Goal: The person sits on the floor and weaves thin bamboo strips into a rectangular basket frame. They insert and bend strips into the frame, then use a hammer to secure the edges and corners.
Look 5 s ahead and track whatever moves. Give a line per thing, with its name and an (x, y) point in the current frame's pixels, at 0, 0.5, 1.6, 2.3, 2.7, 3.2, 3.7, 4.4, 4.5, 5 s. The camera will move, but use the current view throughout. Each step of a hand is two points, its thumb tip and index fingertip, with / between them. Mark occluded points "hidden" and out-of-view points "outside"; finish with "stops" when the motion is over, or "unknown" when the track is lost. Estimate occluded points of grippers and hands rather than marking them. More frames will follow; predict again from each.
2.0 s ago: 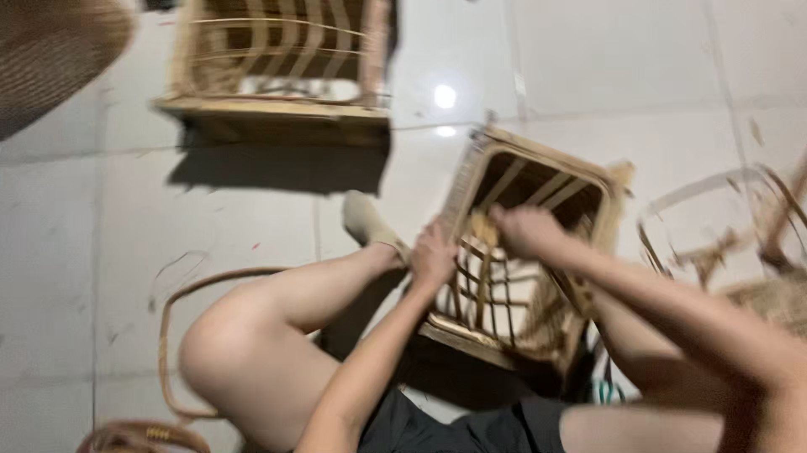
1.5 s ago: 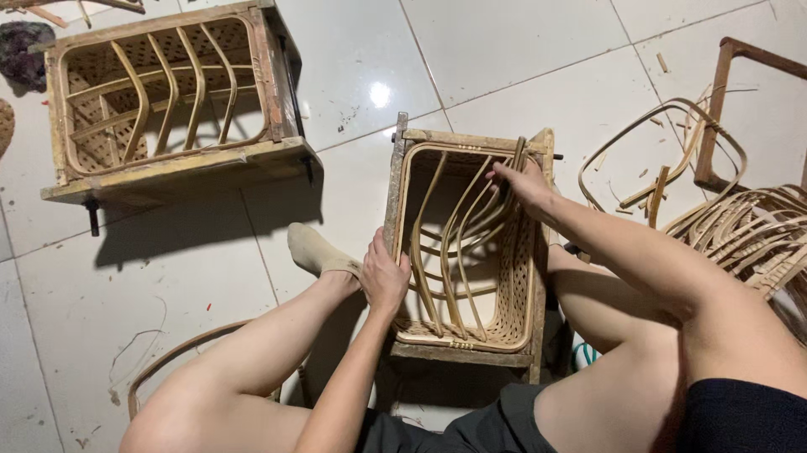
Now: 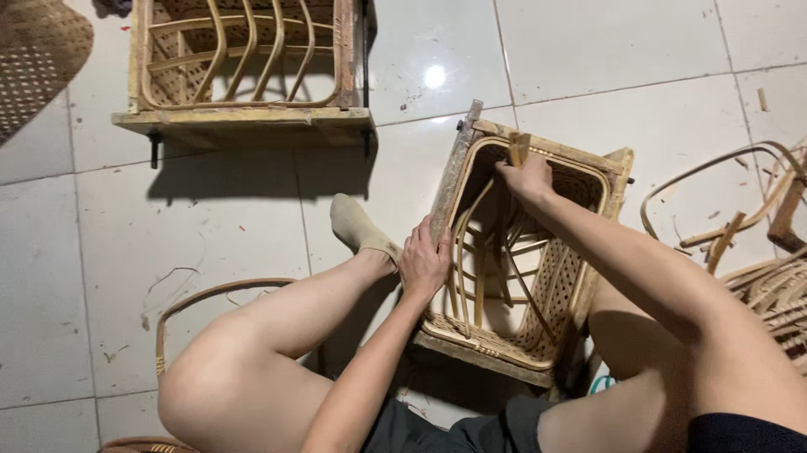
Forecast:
wooden mold with woven basket: (520, 252) (524, 268) (531, 216) (522, 254) (515, 253) stops
bundle of bent bamboo ribs: (511, 201) (493, 146) outside hidden hidden hidden hidden hidden hidden hidden
long bent bamboo braces: hidden (476, 269) (476, 269) (483, 257) (482, 273) (450, 288) (504, 212) (675, 236) stops
left hand: (448, 226)/(426, 213) (482, 222)/(474, 202) (482, 198)/(449, 169) (475, 202)/(460, 161) (461, 205)/(460, 169) (455, 208)/(456, 172) (456, 203)/(454, 172) (460, 200)/(457, 168) (460, 200)/(457, 168) (457, 194)/(443, 161)
right hand: (497, 163)/(511, 172) (461, 143)/(461, 143) (391, 18)/outside (521, 156)/(524, 151) (495, 212)/(503, 218) (451, 207)/(468, 192) (506, 214)/(520, 184) (464, 265)/(468, 267) (455, 288)/(462, 288) (455, 281)/(455, 270)

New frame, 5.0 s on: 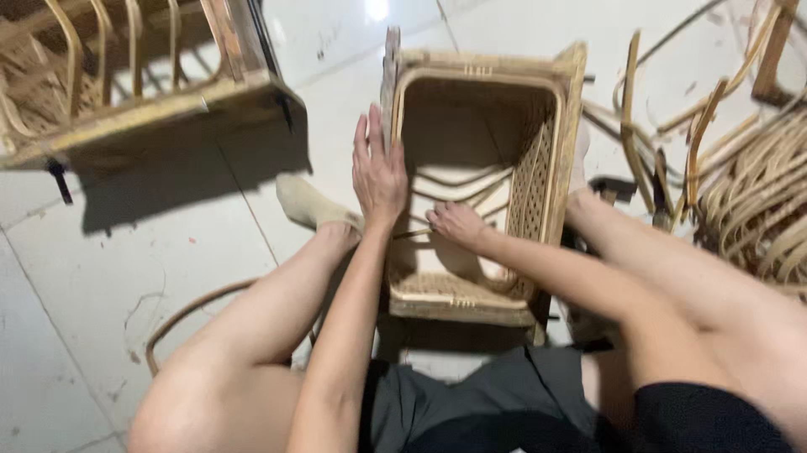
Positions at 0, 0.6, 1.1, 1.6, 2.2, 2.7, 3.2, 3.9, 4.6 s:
wooden mold with woven basket: (477, 189) (470, 193) (470, 193) (470, 193) (470, 193) (470, 193) (458, 197) (472, 200) (472, 200)
bunch of short bent bamboo braces: (464, 208) (463, 195) (465, 206) (464, 213) (488, 204) (589, 83) (626, 138) stops
left hand: (400, 138)/(373, 104) (408, 142)/(378, 106) (384, 140)/(350, 110) (390, 140)/(362, 108) (392, 144)/(367, 115) (528, 238)/(491, 200) (546, 295)/(492, 299) (514, 239)/(496, 253) (485, 210)/(460, 185)
right hand: (433, 230)/(431, 218) (456, 201)/(445, 186) (439, 234)/(423, 221) (440, 224)/(443, 218) (501, 222)/(500, 202) (614, 120)/(585, 92) (502, 196)/(507, 181) (486, 183)/(498, 175) (514, 103)/(519, 87)

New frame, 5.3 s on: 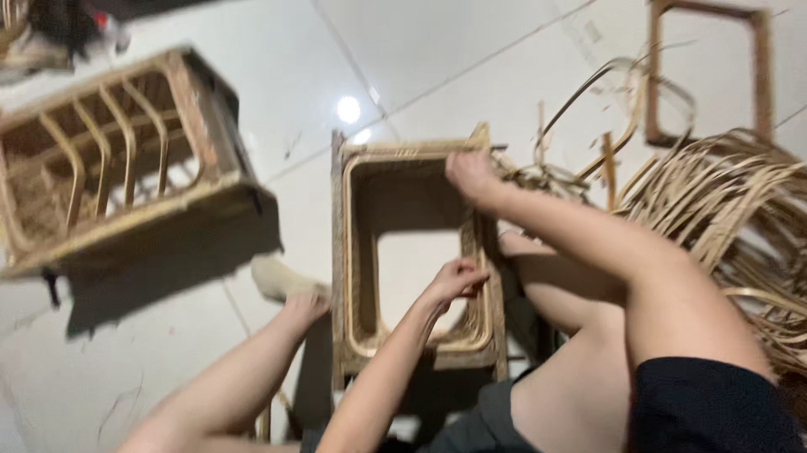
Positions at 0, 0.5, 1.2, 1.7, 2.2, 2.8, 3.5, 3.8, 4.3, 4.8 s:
wooden mold with woven basket: (419, 252) (419, 252) (419, 252) (391, 254) (389, 270) (392, 272) (379, 273) (368, 276) stops
thin bamboo hoop: (422, 252) (422, 249) (598, 75) (576, 114) stops
dark metal socket wrench: hidden hidden (519, 271) (517, 268) (500, 162) (491, 165) (476, 169) (471, 166) (481, 168) (470, 167)
left hand: (490, 271)/(481, 275) (482, 274)/(474, 265) (303, 196)/(291, 168) (327, 147)/(324, 157) (303, 169)/(308, 183) (320, 174)/(330, 180) (298, 184)/(293, 181) (287, 182)/(282, 195) (280, 189)/(282, 201) (283, 189)/(288, 201)
right hand: (465, 181)/(466, 162) (455, 167)/(448, 156) (654, 150)/(652, 148) (506, 274)/(516, 253) (486, 174)/(490, 157) (465, 161)/(459, 152) (448, 166)/(445, 162) (448, 187)/(446, 180) (456, 177)/(449, 161) (462, 236)/(456, 219)

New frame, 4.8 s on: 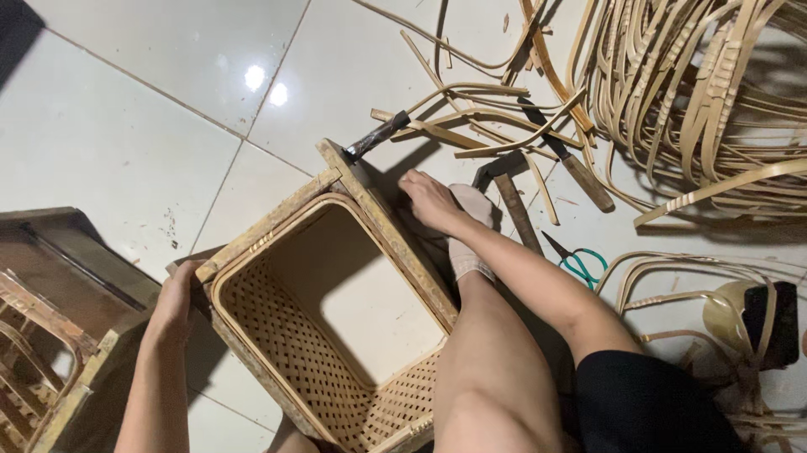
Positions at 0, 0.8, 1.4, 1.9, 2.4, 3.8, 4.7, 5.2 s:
wooden mold with woven basket: (330, 321) (334, 325) (322, 324) (337, 322) (337, 323) (347, 320) (361, 313) (364, 306)
dark metal socket wrench: (377, 136) (377, 136) (377, 136) (358, 150) (377, 134) (369, 149) (381, 133) (381, 123)
left hand: (197, 266)/(216, 270) (194, 281)/(205, 280) (184, 280)/(199, 281) (192, 274)/(209, 278) (198, 273)/(209, 275) (207, 264)/(219, 269) (212, 256)/(229, 265) (210, 242)/(184, 245)
right hand: (417, 200)/(400, 187) (405, 197)/(404, 192) (380, 189)/(378, 185) (360, 169)/(361, 169) (344, 146)/(342, 141) (375, 163)/(361, 151) (371, 155)/(345, 134) (356, 115)/(344, 106)

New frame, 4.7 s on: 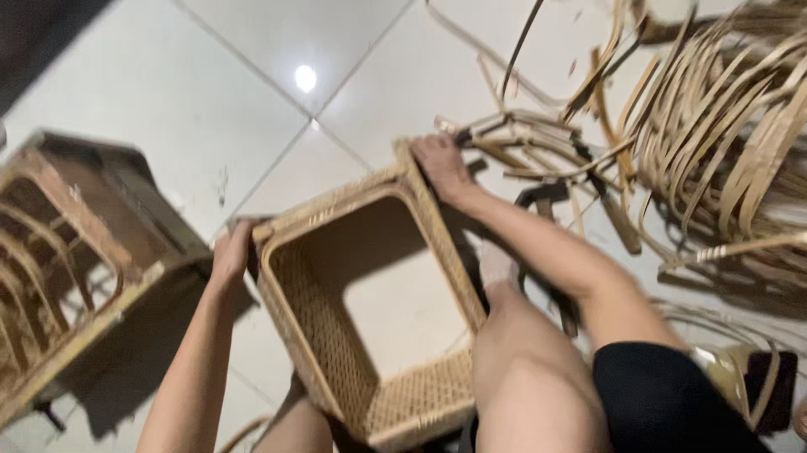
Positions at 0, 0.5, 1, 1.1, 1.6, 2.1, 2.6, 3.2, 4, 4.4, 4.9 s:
dark metal socket wrench: (444, 142) (449, 133) (441, 134) (442, 140) (439, 134) (440, 136) (440, 133) (439, 139) (440, 129) (438, 133) (327, 146)
left hand: (252, 222)/(263, 235) (258, 209)/(229, 206) (248, 213)/(225, 214) (249, 209)/(223, 207) (245, 216)/(222, 217) (248, 211)/(218, 209) (246, 215)/(216, 216) (245, 211)/(215, 210) (245, 212)/(217, 212) (245, 212)/(227, 214) (257, 209)/(257, 201)
right hand: (424, 161)/(406, 136) (422, 121)/(411, 111) (421, 127)/(410, 117) (418, 125)/(409, 119) (417, 124)/(407, 121) (415, 123)/(403, 118) (416, 130)/(402, 126) (414, 134)/(403, 124) (413, 127)/(401, 117) (419, 137)/(406, 120) (320, 152)/(300, 143)

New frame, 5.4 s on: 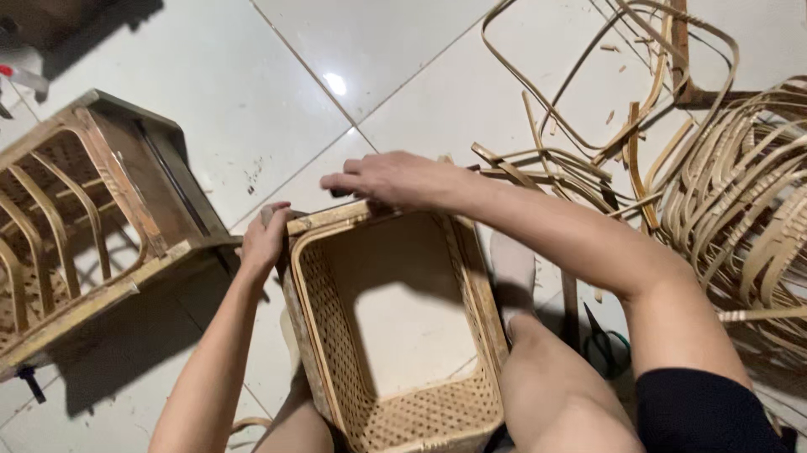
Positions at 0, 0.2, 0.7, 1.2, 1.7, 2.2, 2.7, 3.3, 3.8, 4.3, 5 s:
wooden mold with woven basket: (393, 327) (397, 323) (396, 320) (401, 322) (360, 198) (360, 184) (339, 182) (335, 186) stops
dark metal socket wrench: (347, 189) (384, 180) (488, 157) (502, 246) (460, 121) (542, 262) (487, 277) (494, 282) (512, 285) (505, 285) (513, 288)
left hand: (286, 212)/(286, 208) (285, 210)/(291, 205) (283, 264)/(265, 247) (337, 356)/(317, 317) (304, 236)/(276, 206) (323, 332)/(325, 324) (302, 340)/(285, 314) (300, 337)/(299, 334) (299, 338)/(296, 338) (294, 344)/(276, 334) (287, 336)/(287, 338)
right hand: (369, 187)/(339, 179) (378, 180)/(355, 175) (477, 177)/(475, 130) (474, 281)/(489, 226) (440, 145)/(452, 115) (538, 276)/(524, 253) (479, 298)/(482, 284) (486, 290)/(484, 274) (498, 321)/(487, 296) (487, 278)/(474, 265) (492, 286)/(481, 271)

